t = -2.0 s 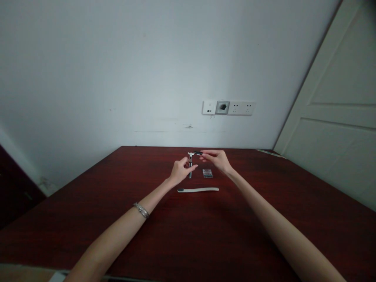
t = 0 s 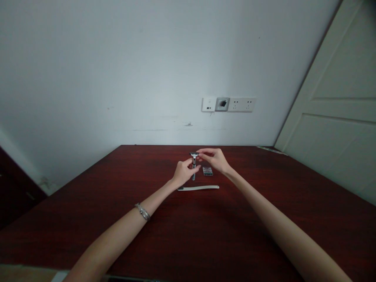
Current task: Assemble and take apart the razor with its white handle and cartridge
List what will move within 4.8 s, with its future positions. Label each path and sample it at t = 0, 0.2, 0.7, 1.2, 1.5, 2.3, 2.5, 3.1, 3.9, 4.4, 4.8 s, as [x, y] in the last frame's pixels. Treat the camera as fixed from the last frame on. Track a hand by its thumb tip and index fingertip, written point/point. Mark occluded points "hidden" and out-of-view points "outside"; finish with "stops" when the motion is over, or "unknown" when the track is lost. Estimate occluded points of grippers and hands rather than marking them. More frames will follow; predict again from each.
razor with white and black handle: [194, 166] [194, 166] [194, 166] [195, 166] [194, 166] [192, 164] [190, 160] [190, 157] [195, 161] [195, 171] [195, 171]
black and green razor cartridge: [194, 154] [195, 154] [195, 154] [195, 154] [194, 154] [193, 152] [191, 149] [186, 143] [193, 150] [193, 162] [192, 163]
left hand: [199, 166]/[198, 165] [199, 166]/[198, 164] [200, 166]/[198, 167] [200, 166]/[195, 170] [200, 165]/[195, 169] [198, 164]/[195, 165] [197, 161]/[193, 163] [194, 154]/[193, 149] [187, 155]/[188, 161] [182, 153]/[182, 160] [183, 154]/[182, 161]
right hand: [199, 155]/[196, 154] [200, 155]/[197, 155] [201, 156]/[196, 156] [201, 156]/[196, 156] [200, 156]/[196, 156] [200, 156]/[196, 149] [203, 152]/[199, 149] [194, 164]/[197, 168] [194, 169]/[200, 174] [195, 177]/[198, 178] [194, 178]/[199, 179]

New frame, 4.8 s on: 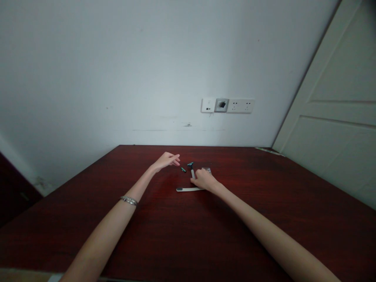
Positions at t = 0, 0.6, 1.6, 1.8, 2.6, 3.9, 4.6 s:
black and green razor cartridge: [183, 169] [183, 169] [181, 169] [181, 168] [195, 164] [196, 156] [193, 157]
left hand: [180, 155]/[180, 162] [181, 166]/[180, 164] [183, 172]/[183, 165] [183, 171]/[183, 164] [196, 168]/[199, 156] [192, 158]/[192, 158] [189, 157]/[190, 158]
right hand: [191, 179]/[196, 179] [196, 166]/[203, 173] [209, 158]/[211, 165] [208, 159]/[210, 165] [197, 162]/[197, 165] [196, 157]/[197, 157] [197, 160]/[195, 156]

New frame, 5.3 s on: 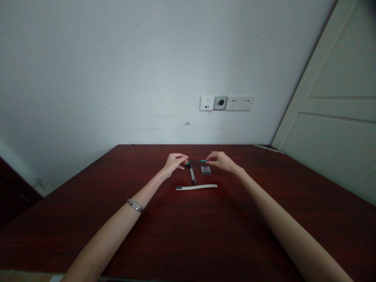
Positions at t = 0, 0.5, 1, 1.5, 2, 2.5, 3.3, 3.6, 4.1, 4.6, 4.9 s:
black and green razor cartridge: [204, 161] [206, 169] stops
left hand: [189, 157]/[188, 159] [188, 158]/[188, 160] [189, 159]/[189, 160] [188, 159]/[189, 160] [189, 159]/[189, 161] [189, 160]/[189, 161] [191, 160]/[191, 161] [193, 159]/[194, 161] [192, 161]/[193, 162] [184, 164]/[185, 166] [181, 165]/[183, 167]
right hand: [207, 162]/[206, 162] [209, 169]/[209, 169] [209, 170]/[208, 169] [209, 167]/[208, 168] [206, 168]/[206, 169] [206, 169]/[205, 169] [208, 165]/[206, 165] [210, 167]/[208, 167] [209, 169]/[208, 169] [202, 175]/[200, 175] [205, 188]/[202, 184]

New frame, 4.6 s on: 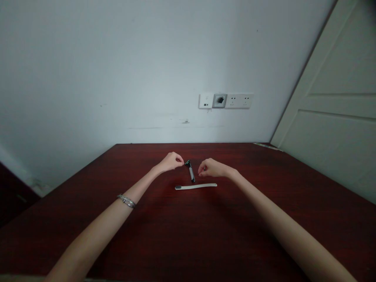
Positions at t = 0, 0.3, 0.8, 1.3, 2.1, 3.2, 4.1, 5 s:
razor with white and black handle: [192, 172] [192, 172] [192, 172] [193, 172] [193, 172] [226, 164] [276, 158] [269, 166]
black and green razor cartridge: [187, 162] [187, 162] [187, 162] [190, 161] [191, 160] [226, 148] [271, 148] [261, 158]
long white toothbrush: [196, 186] [196, 186] [200, 183] [258, 167] [267, 171] stops
left hand: [183, 164]/[184, 165] [181, 165]/[182, 167] [182, 166]/[182, 167] [192, 167]/[188, 171] [193, 167]/[189, 169] [226, 160]/[221, 166] [204, 173]/[203, 165] [203, 173]/[202, 167]
right hand: [201, 175]/[199, 175] [204, 187]/[201, 183] [214, 184]/[212, 185] [262, 172]/[261, 174] [267, 172]/[268, 176] [222, 176]/[224, 185] [276, 166]/[281, 173] [271, 171]/[279, 177]

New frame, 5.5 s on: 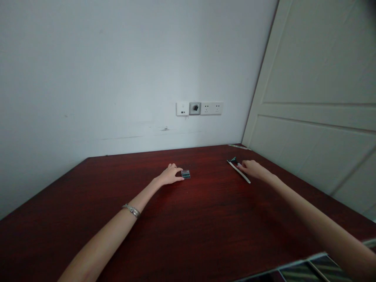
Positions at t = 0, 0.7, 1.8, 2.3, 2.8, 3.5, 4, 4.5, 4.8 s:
clear plastic cartridge case: [186, 174] [200, 179] [247, 163] [248, 166] stops
left hand: [184, 179]/[184, 172] [198, 187]/[196, 177] [191, 174]/[189, 174] [186, 176]/[185, 178] [173, 175]/[172, 176] [162, 176]/[162, 173] stops
right hand: [237, 166]/[243, 171] [205, 189]/[200, 171] [251, 165]/[246, 162] [253, 170]/[245, 164] unknown

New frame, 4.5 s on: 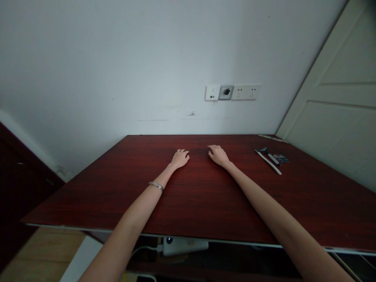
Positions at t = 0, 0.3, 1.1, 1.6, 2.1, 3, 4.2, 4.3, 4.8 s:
long white toothbrush: [269, 161] [269, 161] [268, 159] [264, 157] [221, 145] [204, 151] [205, 160] stops
left hand: [189, 155]/[189, 152] [188, 155]/[189, 152] [188, 154]/[189, 152] [188, 154]/[189, 151] [196, 146]/[197, 146] [204, 144]/[201, 151] [204, 155]/[202, 156] [205, 155]/[202, 156] [203, 151]/[200, 156]
right hand: [211, 151]/[209, 146] [245, 144]/[244, 141] [268, 161]/[268, 160] [263, 159]/[263, 157] [222, 148]/[221, 146] [202, 155]/[203, 150] [273, 155]/[275, 157] [272, 156]/[274, 157] [271, 158]/[271, 158]

